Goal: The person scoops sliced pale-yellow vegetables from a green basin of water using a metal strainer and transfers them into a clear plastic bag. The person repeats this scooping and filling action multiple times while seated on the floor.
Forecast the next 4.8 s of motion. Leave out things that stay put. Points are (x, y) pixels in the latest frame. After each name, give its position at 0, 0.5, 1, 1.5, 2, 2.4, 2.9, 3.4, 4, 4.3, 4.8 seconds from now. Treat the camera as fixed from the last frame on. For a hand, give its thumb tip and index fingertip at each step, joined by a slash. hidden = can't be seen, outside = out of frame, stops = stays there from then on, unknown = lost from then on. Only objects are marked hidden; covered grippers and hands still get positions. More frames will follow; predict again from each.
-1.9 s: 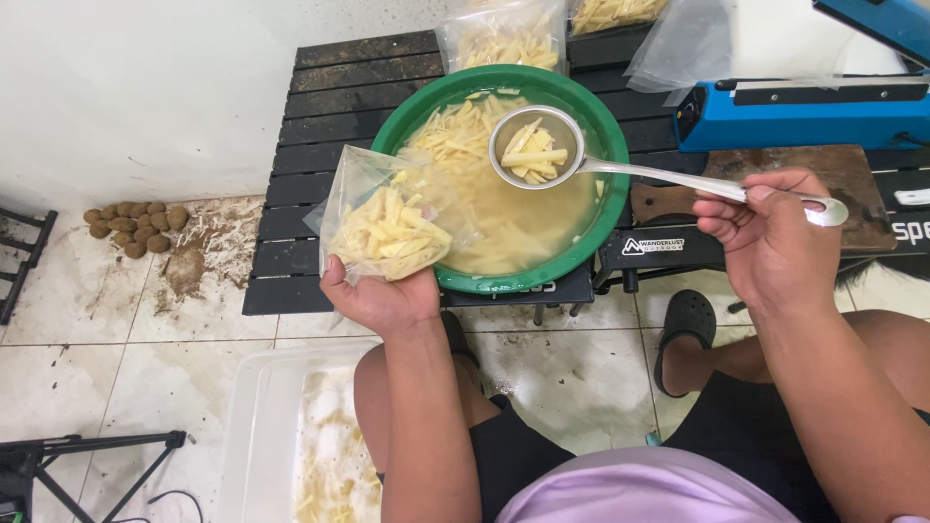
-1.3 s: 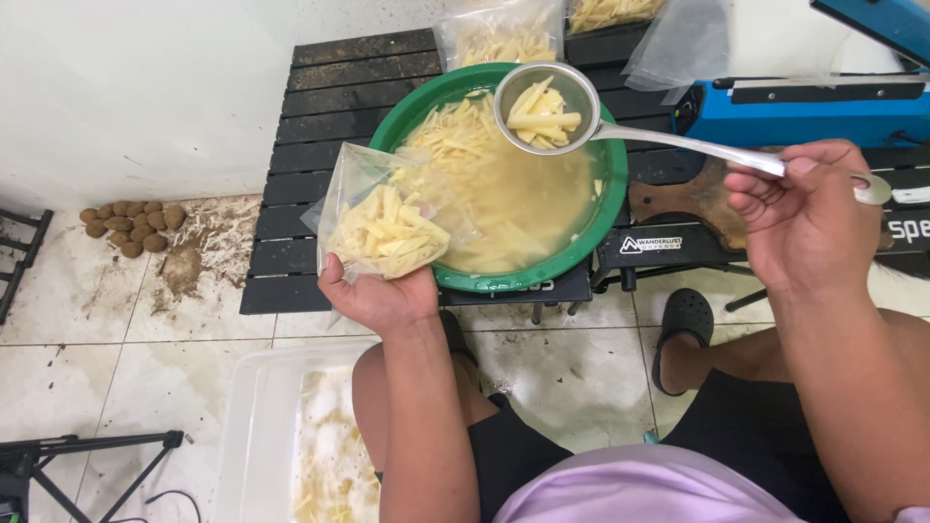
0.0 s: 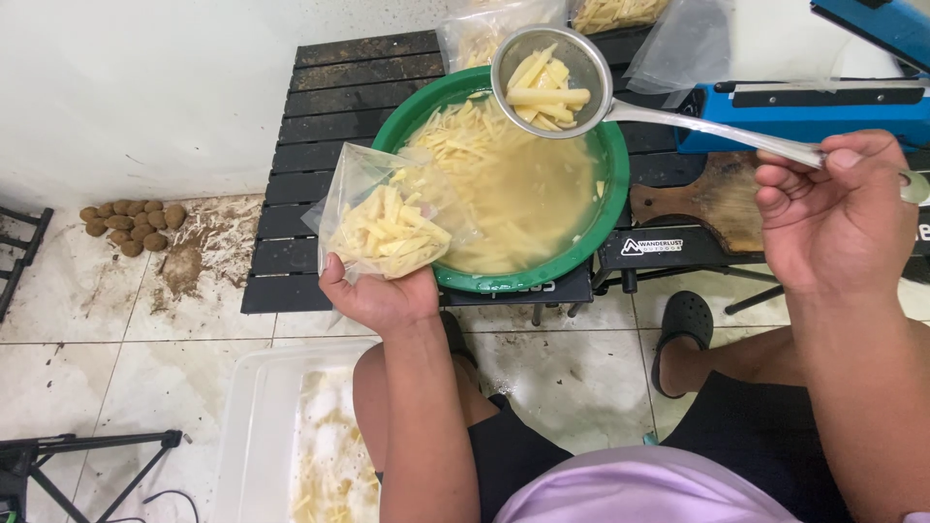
long-handled metal strainer: (622, 112) (593, 169) (596, 152) (575, 196) (600, 153) (601, 147) (585, 177) (579, 187) (578, 190) (581, 174) (590, 146)
right hand: (832, 157)/(831, 148) (766, 170)/(772, 167) (765, 172)/(770, 165) (708, 200)/(711, 199) (770, 178)/(777, 166) (781, 173)/(785, 161) (743, 183)/(745, 179) (727, 197)/(729, 191) (723, 203)/(726, 199) (733, 185)/(737, 184) (760, 171)/(764, 162)

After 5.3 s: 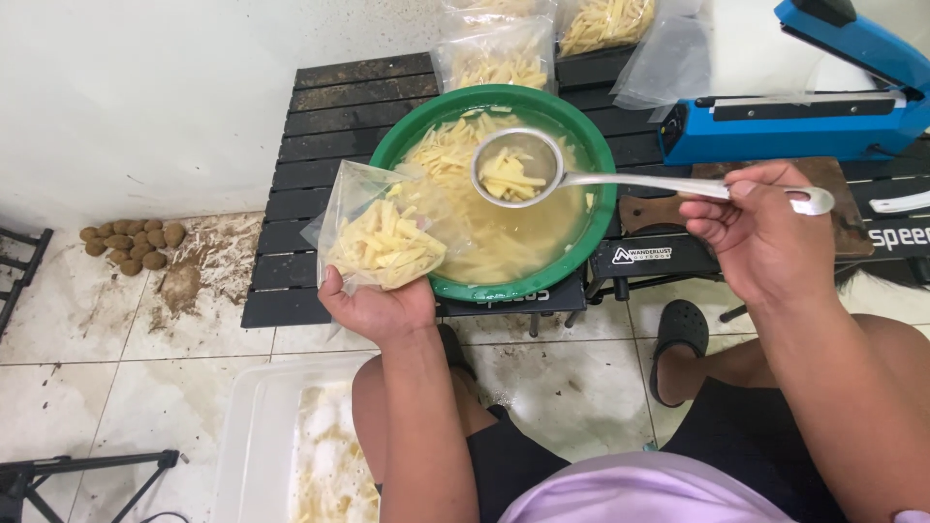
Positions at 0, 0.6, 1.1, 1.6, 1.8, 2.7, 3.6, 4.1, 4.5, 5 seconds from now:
long-handled metal strainer: (578, 179) (579, 168) (577, 182) (577, 194) (580, 188) (548, 203) (470, 209) (442, 239) (451, 234) (455, 234)
left hand: (334, 268)/(342, 214) (333, 267)/(339, 214) (332, 270)/(339, 216) (331, 268)/(341, 215) (332, 269)/(339, 215) (342, 272)/(342, 218) (369, 263)/(363, 203) (358, 269)/(357, 206) stops
right hand: (730, 184)/(735, 180) (734, 180)/(740, 176) (722, 192)/(725, 184) (711, 198)/(713, 194) (720, 197)/(722, 188) (746, 204)/(749, 204) (649, 271)/(636, 253) (615, 381)/(605, 360) (589, 361)/(595, 353) (603, 361)/(605, 353)

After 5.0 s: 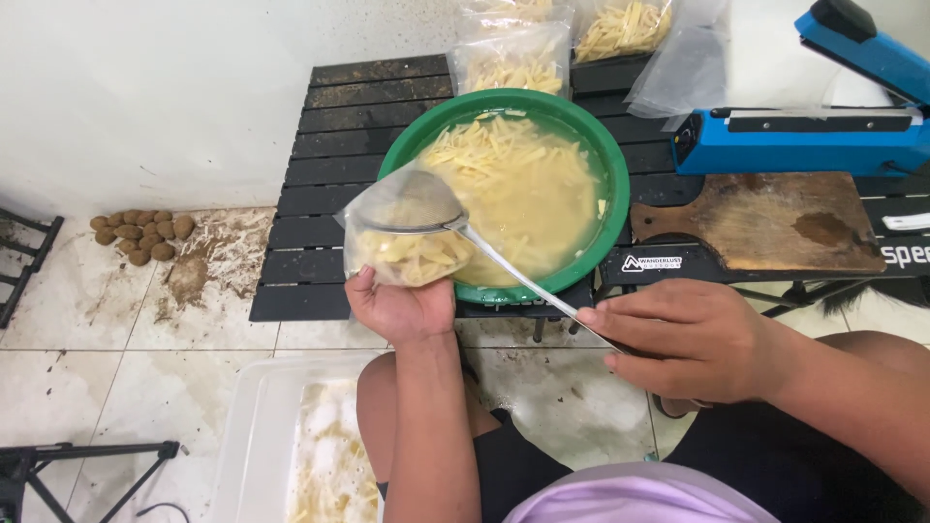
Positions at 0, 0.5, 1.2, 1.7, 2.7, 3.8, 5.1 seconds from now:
long-handled metal strainer: (471, 234) (525, 161) (603, 152) (598, 201) (550, 191) (582, 141) (490, 192)
clear plastic bag of sliced vegetables: (404, 235) (408, 228) (405, 224) (401, 225) (399, 227) (402, 226) (360, 235)
left hand: (368, 267)/(373, 204) (362, 268)/(372, 212) (360, 267)/(370, 206) (356, 269)/(369, 208) (356, 270)/(364, 212) (358, 267)/(364, 208) (313, 274)/(326, 222)
right hand: (616, 367)/(618, 359) (746, 274)/(743, 260) (674, 229)/(665, 217) (714, 204)/(714, 204) (630, 295)/(621, 302) (669, 248)/(657, 242) (560, 228)/(551, 220)

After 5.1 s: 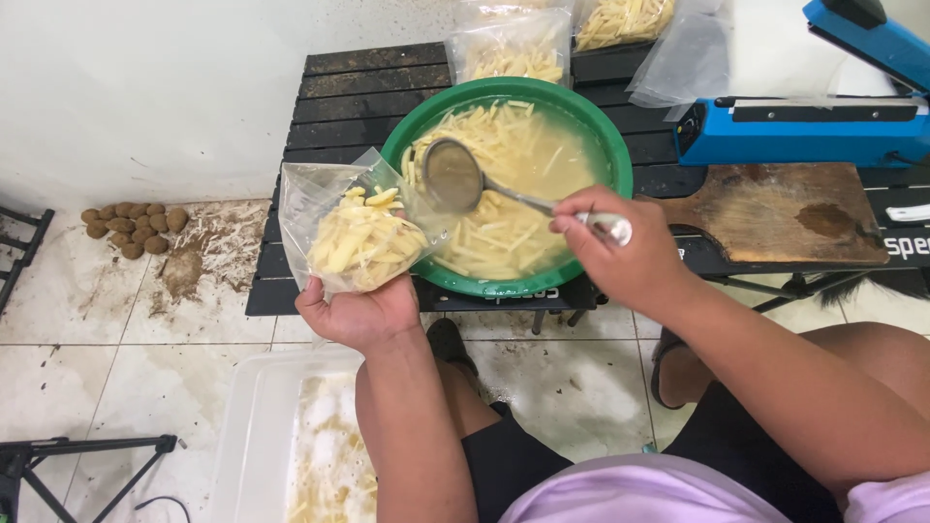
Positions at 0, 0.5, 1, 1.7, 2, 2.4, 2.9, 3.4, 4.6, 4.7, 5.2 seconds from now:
long-handled metal strainer: (491, 186) (552, 164) (591, 150) (522, 157) (539, 186) (544, 240) (567, 239) (531, 198) (604, 140) (601, 143) (576, 150)
right hand: (563, 223)/(554, 215) (616, 182)/(611, 174) (658, 200)/(651, 187) (575, 225)/(563, 221) (623, 271)/(601, 265) (687, 336)/(647, 332) (698, 347)/(666, 329) (613, 271)/(593, 266) (696, 154)/(698, 160) (692, 156)/(694, 163) (680, 165)/(685, 170)

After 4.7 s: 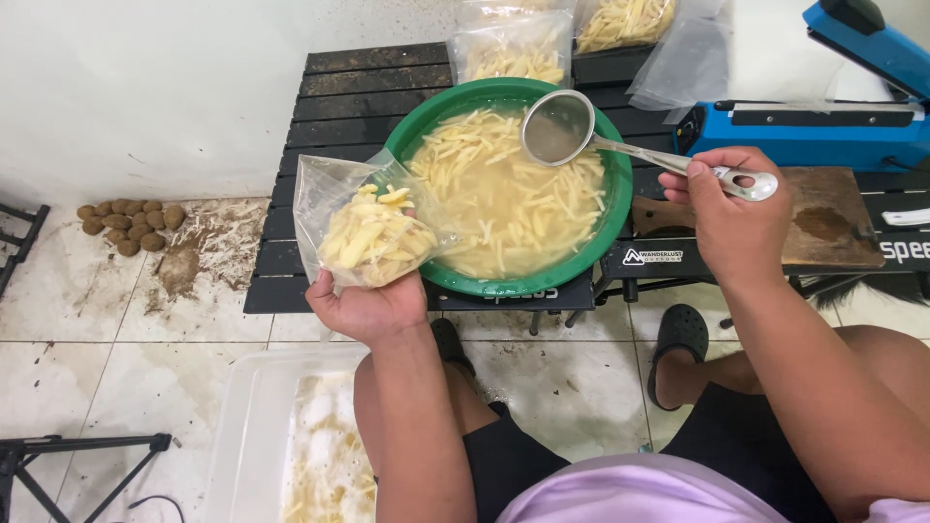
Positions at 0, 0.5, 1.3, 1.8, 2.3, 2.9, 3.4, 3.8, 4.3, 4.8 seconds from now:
long-handled metal strainer: (603, 144) (577, 151) (548, 199) (588, 160) (596, 156) (560, 180) (553, 183) (577, 166) (577, 198) (569, 217)
right hand: (693, 158)/(696, 165) (682, 167)/(686, 172) (679, 205)/(686, 205) (735, 195)/(743, 198) (699, 180)/(700, 185) (672, 193)/(678, 195) (698, 191)/(704, 194) (728, 191)/(733, 193) (709, 228)/(714, 231) (698, 243)/(702, 245)

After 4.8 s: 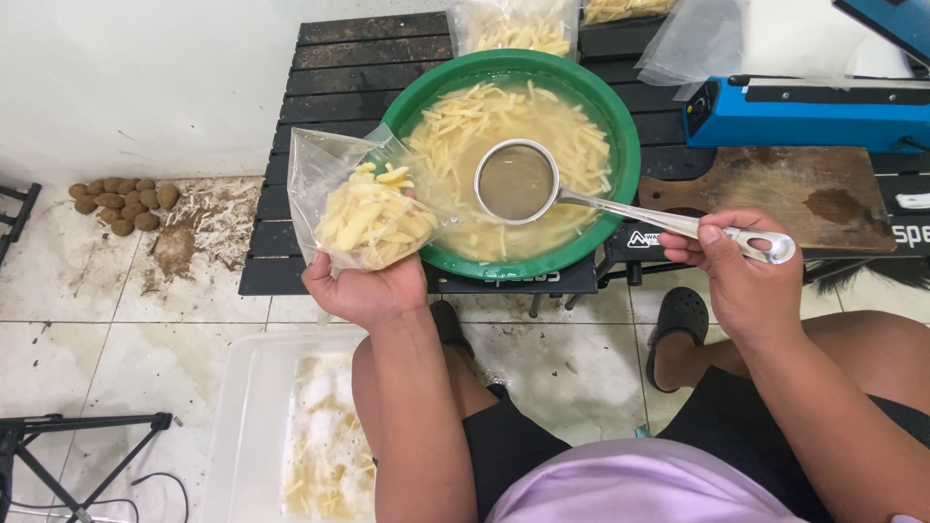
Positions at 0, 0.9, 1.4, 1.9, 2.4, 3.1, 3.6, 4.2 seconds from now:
long-handled metal strainer: (570, 198) (565, 219) (576, 200) (628, 146) (624, 156) (603, 167) (585, 171) (579, 175)
right hand: (703, 224)/(707, 227) (711, 242)/(714, 239) (734, 219)/(743, 217) (777, 188)/(788, 193) (751, 201)/(759, 203) (725, 198)/(729, 203) (696, 201)/(700, 205) (688, 204)/(691, 206)

